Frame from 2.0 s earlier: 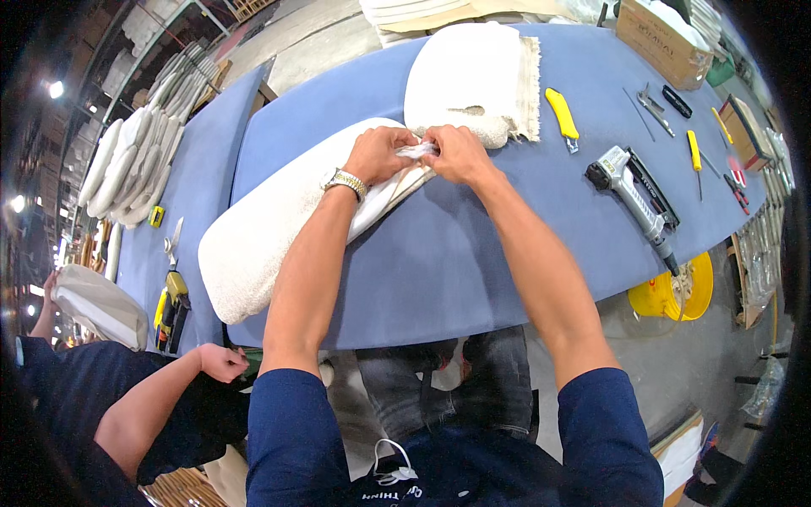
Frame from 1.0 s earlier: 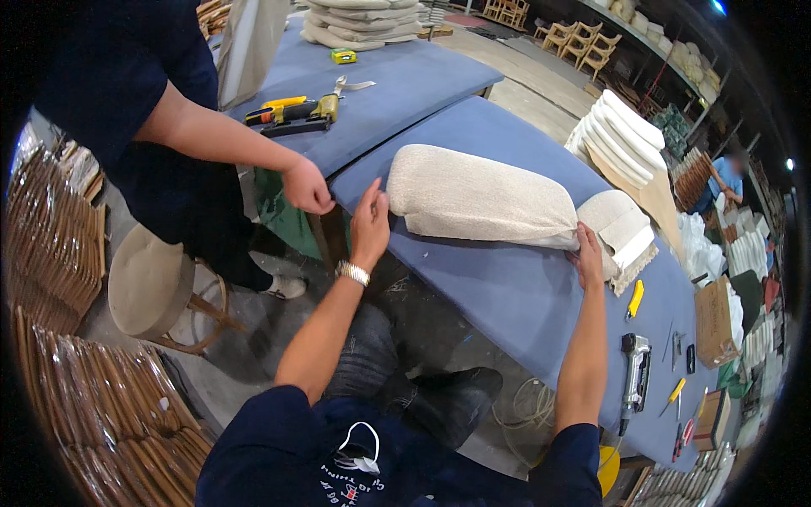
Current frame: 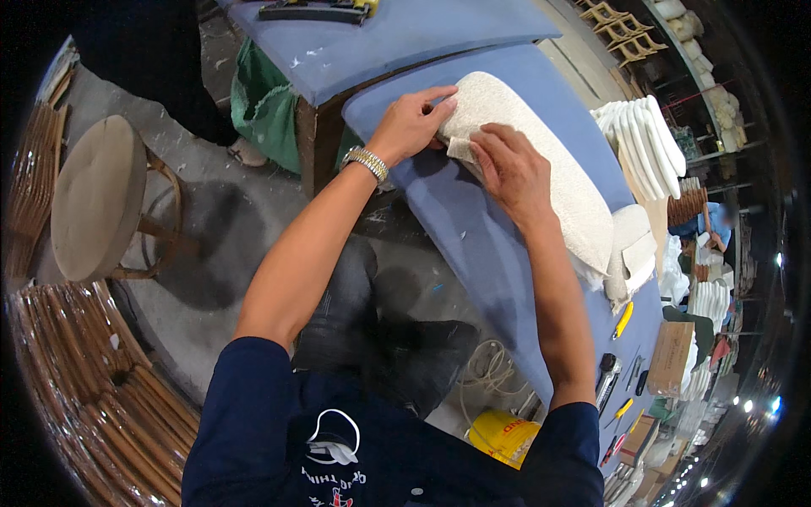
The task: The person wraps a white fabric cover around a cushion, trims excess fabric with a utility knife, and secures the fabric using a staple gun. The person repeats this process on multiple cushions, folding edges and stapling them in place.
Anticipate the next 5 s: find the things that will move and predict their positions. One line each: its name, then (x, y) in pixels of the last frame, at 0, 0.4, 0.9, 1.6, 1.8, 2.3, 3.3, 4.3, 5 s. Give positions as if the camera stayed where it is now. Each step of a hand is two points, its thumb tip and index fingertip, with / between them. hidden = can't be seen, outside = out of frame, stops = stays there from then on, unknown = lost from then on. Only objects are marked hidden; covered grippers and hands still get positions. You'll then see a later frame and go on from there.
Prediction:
cream fabric-covered cushion: (535, 171) (528, 178) (531, 178) (531, 172) (536, 183) (561, 206) (571, 213) (567, 181) (607, 233)
left hand: (453, 106)/(454, 96) (452, 102)/(456, 93) (452, 144)/(451, 111) (448, 141)/(445, 107) (450, 139)/(444, 110) (435, 121)/(434, 103) (437, 116)/(434, 107) (461, 80)/(469, 64) (605, 94)/(604, 121)
right hand: (473, 155)/(474, 132) (487, 160)/(488, 143) (467, 142)/(478, 124) (464, 133)/(471, 119) (461, 131)/(468, 112) (456, 127)/(463, 125) (447, 115)/(453, 112) (507, 114)/(508, 96) (632, 150)/(624, 146)

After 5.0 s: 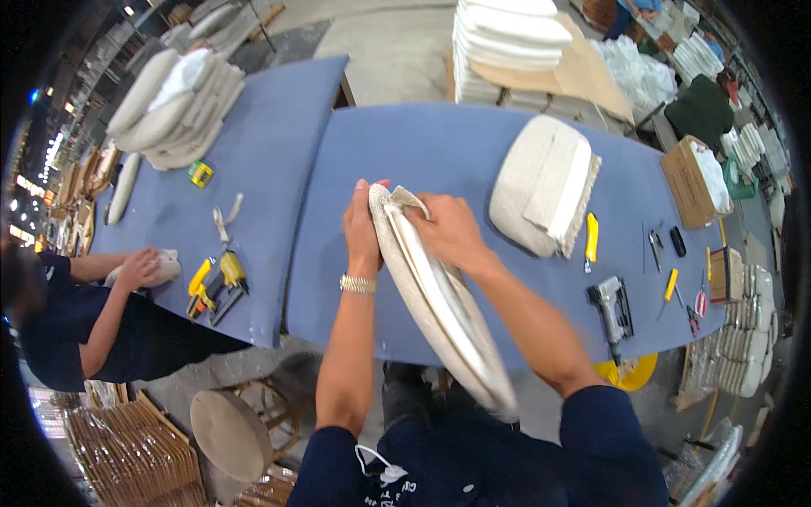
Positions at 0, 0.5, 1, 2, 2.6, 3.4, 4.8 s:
cream fabric-covered cushion: (437, 298) (431, 312) (430, 306) (416, 284) (419, 289) (418, 290) (410, 290)
yellow-handled utility knife: (592, 240) (592, 240) (592, 240) (394, 294) (415, 279) (408, 276) (400, 271)
left hand: (360, 185)/(390, 185) (386, 219)/(384, 202) (397, 225)/(372, 199) (366, 281)/(351, 257) (380, 271)/(362, 248) (378, 269)/(363, 248) (383, 279)/(362, 255)
right hand: (409, 210)/(408, 204) (403, 230)/(405, 233) (603, 247)/(616, 243) (407, 216)/(409, 187) (395, 216)/(406, 218) (395, 219)/(405, 222) (395, 217)/(389, 208)

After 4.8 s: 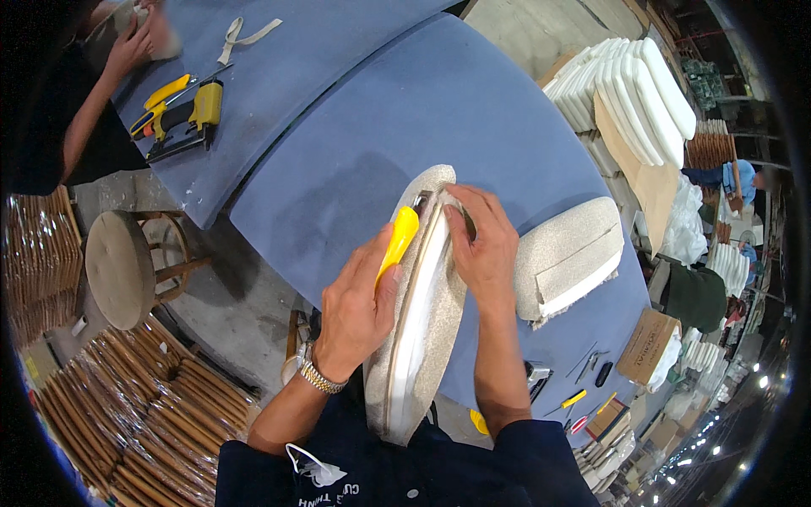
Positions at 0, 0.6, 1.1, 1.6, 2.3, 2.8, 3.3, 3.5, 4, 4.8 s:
cream fabric-covered cushion: (416, 307) (414, 310) (431, 345) (427, 299) (368, 312) (374, 257) (337, 303) (366, 340) (386, 333) (318, 272)
yellow-handled utility knife: (399, 241) (405, 236) (453, 218) (557, 363) (564, 395) stops
left hand: (393, 270)/(389, 226) (390, 258)/(383, 222) (455, 264)/(469, 215) (453, 170)/(461, 146) (240, 205)/(247, 186) (279, 288)/(281, 274) (300, 285)/(306, 275) (303, 273)/(303, 257) (296, 287)/(288, 269) (280, 265)/(274, 258)
right hand: (452, 204)/(454, 188) (457, 193)/(461, 191) (477, 239)/(472, 224) (563, 362)/(561, 364) (453, 351)/(448, 337) (419, 262)/(424, 233) (392, 279)/(393, 253) (340, 303)/(338, 282) (313, 273)/(308, 258) (299, 276)/(302, 267)

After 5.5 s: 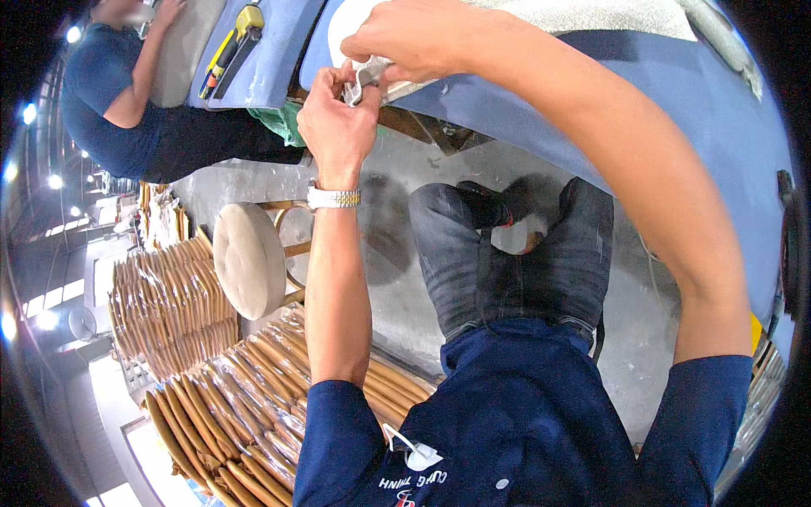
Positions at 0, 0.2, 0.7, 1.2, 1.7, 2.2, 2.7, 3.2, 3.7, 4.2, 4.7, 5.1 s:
cream fabric-covered cushion: (520, 15) (521, 19) (513, 14) (529, 22) outside outside (504, 7) outside (514, 19) (706, 289) outside outside
left hand: (376, 85)/(350, 80) (376, 87)/(355, 81) (377, 88)/(355, 85) (371, 93)/(340, 59) (382, 76)/(359, 38) (379, 75)/(358, 34) (366, 88)/(347, 41) (359, 140)/(345, 103) (322, 71)/(312, 61) outside unknown
right hand: (383, 71)/(386, 55) (385, 75)/(375, 56) (376, 71)/(366, 60) (372, 64)/(356, 53) (387, 59)/(386, 35) (400, 43)/(393, 33) (380, 68)/(368, 46) (492, 62)/(485, 45) outside (664, 346)/(683, 304) (536, 452)/(554, 431) outside/(535, 502)

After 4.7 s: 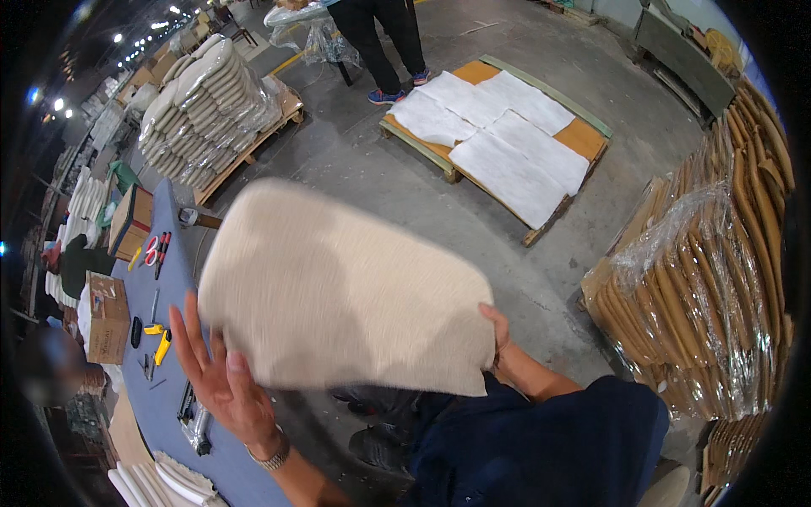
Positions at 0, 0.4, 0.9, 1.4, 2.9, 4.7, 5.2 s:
cream fabric-covered cushion: (342, 294) (487, 85) (489, 128) hidden hidden hidden hidden
cushion with frayed cream cover: (184, 484) (184, 484) (184, 484) (184, 484) (184, 484) (184, 484) outside
left hand: (229, 356)/(173, 316) (288, 401)/(256, 376) outside outside unknown
right hand: (477, 303)/(456, 303) (504, 155)/(495, 155) (334, 420)/(330, 421) (215, 469)/(211, 466) (205, 480)/(206, 478) (196, 469)/(199, 470) outside

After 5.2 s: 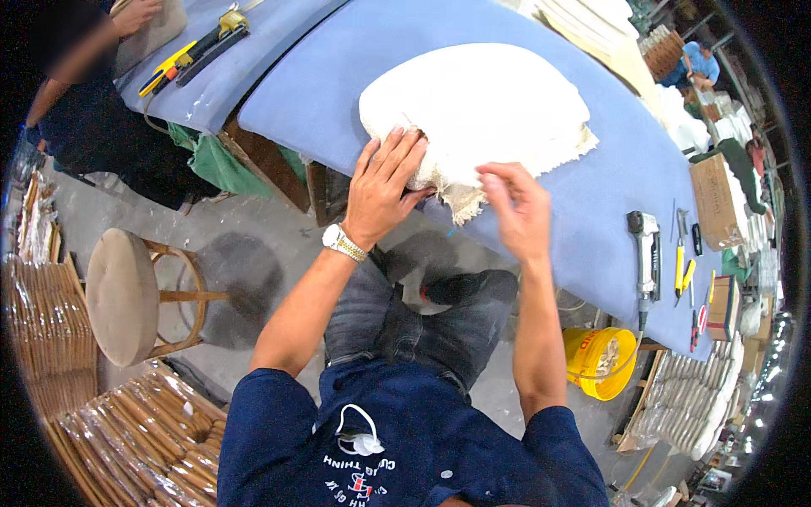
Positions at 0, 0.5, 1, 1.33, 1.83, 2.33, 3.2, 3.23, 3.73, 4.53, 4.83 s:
cushion with frayed cream cover: (475, 120) (498, 73) (496, 100) (493, 137) (494, 127) (501, 85) (495, 102) (496, 100) (472, 66) (486, 84) (491, 102)
left hand: (426, 192)/(424, 140) (429, 96)/(394, 47) (464, 156)/(446, 93) (467, 231)/(466, 189) (467, 210)/(453, 159) (429, 127)/(422, 86) (454, 162)/(433, 116) (452, 161)/(429, 115) (399, 104)/(388, 64) (433, 112)/(395, 74) (445, 137)/(408, 88)
right hand: (489, 175)/(480, 167) (408, 46)/(425, 49) (464, 98)/(485, 119) (486, 190)/(496, 208) (488, 165)/(484, 190) (447, 62)/(458, 102) (467, 118)/(465, 148) (466, 116)/(465, 147) (410, 66)/(418, 99) (438, 100)/(425, 115) (455, 130)/(437, 142)

